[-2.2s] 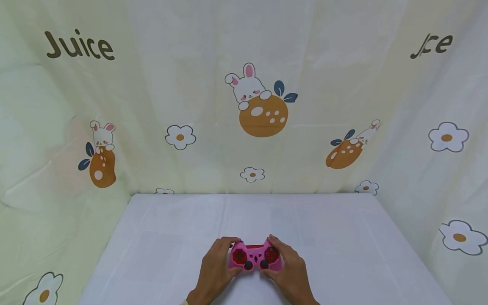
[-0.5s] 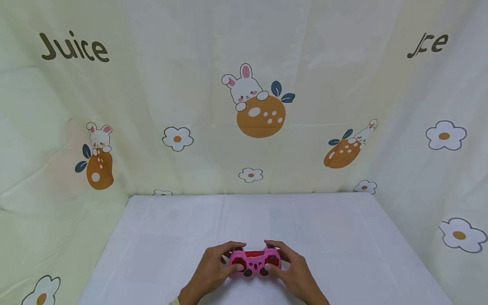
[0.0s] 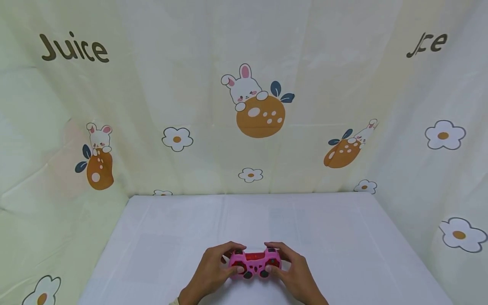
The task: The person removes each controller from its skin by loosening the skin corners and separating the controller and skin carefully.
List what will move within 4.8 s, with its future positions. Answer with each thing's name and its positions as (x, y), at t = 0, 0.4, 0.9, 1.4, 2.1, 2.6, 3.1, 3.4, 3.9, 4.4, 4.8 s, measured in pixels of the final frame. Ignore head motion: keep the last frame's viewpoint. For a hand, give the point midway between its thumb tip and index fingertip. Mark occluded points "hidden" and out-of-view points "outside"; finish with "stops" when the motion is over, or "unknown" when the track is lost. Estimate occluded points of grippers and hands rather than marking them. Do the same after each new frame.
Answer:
left hand: (253, 255) (252, 254) (250, 255) (252, 256) (252, 258) (252, 260) (253, 264) stops
right hand: (271, 252) (272, 252) (271, 254) (271, 256) (271, 258) (271, 261) (269, 263) (269, 263) (261, 263) (263, 262) (264, 261)

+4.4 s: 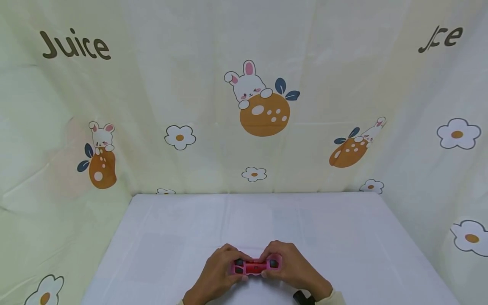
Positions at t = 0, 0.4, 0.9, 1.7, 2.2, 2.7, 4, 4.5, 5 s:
right hand: (267, 264) (268, 263) (272, 264) (274, 267) (275, 267) (276, 266) (280, 271) stops

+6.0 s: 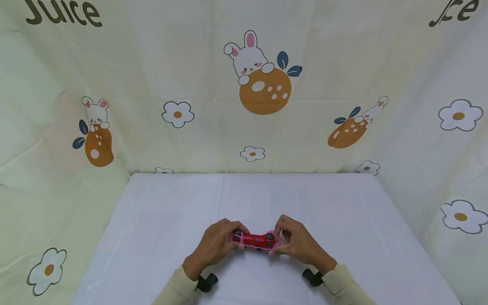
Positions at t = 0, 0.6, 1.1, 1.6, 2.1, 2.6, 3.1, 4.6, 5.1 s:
left hand: (254, 238) (256, 238) (258, 233) (256, 236) (251, 241) (252, 243) (252, 241) (244, 238) (242, 240)
right hand: (279, 243) (266, 239) (267, 239) (268, 241) (267, 245) (268, 246) (268, 246) (267, 237) (268, 235)

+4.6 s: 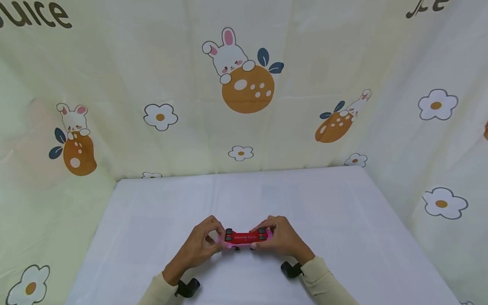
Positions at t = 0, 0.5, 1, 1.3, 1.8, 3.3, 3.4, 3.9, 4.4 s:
red game controller: (246, 237) (245, 237) (245, 232) (245, 229) (244, 226) (241, 229) stops
pink silicone controller skin: (246, 246) (245, 245) (245, 240) (245, 237) (245, 235) stops
left hand: (235, 239) (233, 240) (233, 233) (233, 233) (233, 227) (229, 235) (229, 235) (230, 229) (231, 228)
right hand: (258, 236) (259, 234) (259, 228) (261, 223) (271, 224) (271, 230) (271, 230) (269, 227) (267, 225)

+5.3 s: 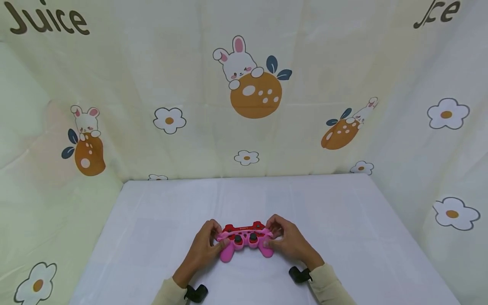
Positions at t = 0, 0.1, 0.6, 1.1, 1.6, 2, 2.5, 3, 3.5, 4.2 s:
left hand: (235, 234) (236, 235) (239, 244) (236, 239) (235, 239) (235, 240) (234, 239) (235, 243) (235, 244) (233, 240)

